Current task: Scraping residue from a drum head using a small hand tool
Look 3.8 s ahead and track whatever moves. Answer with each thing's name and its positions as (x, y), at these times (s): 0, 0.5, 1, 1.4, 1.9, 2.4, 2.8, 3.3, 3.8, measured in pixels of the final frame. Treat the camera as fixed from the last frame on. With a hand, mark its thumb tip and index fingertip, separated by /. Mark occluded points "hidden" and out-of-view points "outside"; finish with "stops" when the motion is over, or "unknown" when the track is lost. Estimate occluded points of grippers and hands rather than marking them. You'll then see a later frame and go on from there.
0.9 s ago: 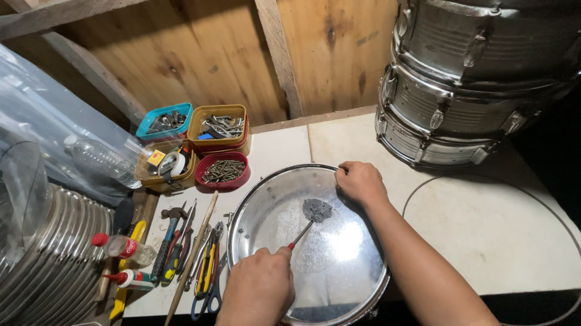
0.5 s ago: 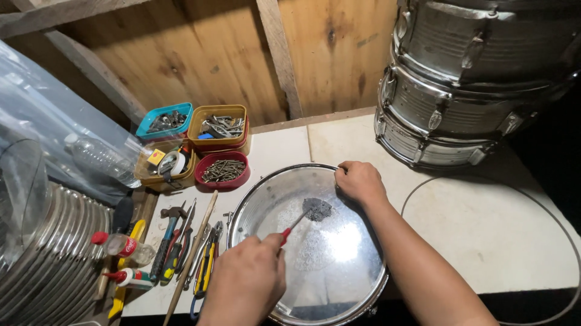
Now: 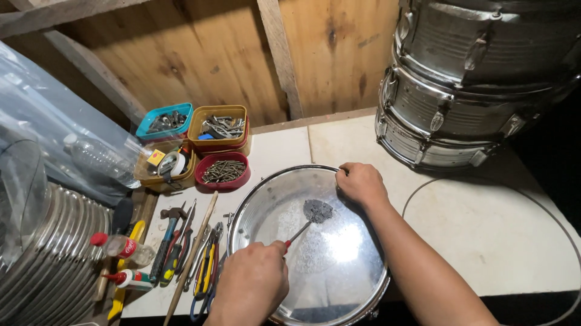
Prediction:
red-handled screwdriver: (290, 242) (286, 239) (287, 243) (288, 241) (275, 239) stops
left hand: (280, 260)/(278, 259) (278, 258)/(273, 253) (278, 263)/(273, 259) (280, 260)/(275, 257) (267, 255)/(260, 254) (267, 251)/(265, 250) (269, 249)/(264, 249) (267, 254)/(264, 254) (265, 254)/(260, 252)

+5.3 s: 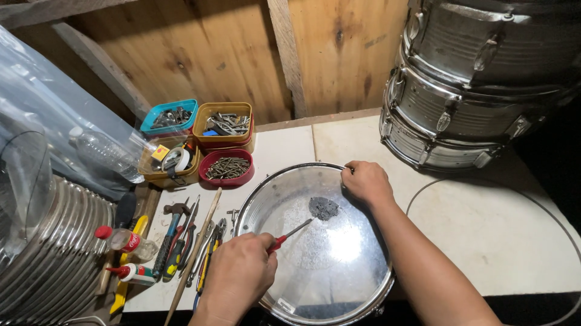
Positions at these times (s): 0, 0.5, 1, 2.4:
red-handled screwdriver: (284, 237) (287, 237) (284, 225) (284, 239)
left hand: (274, 254)/(270, 251) (277, 257)/(276, 249) (274, 244)/(273, 233) (274, 253)/(268, 256)

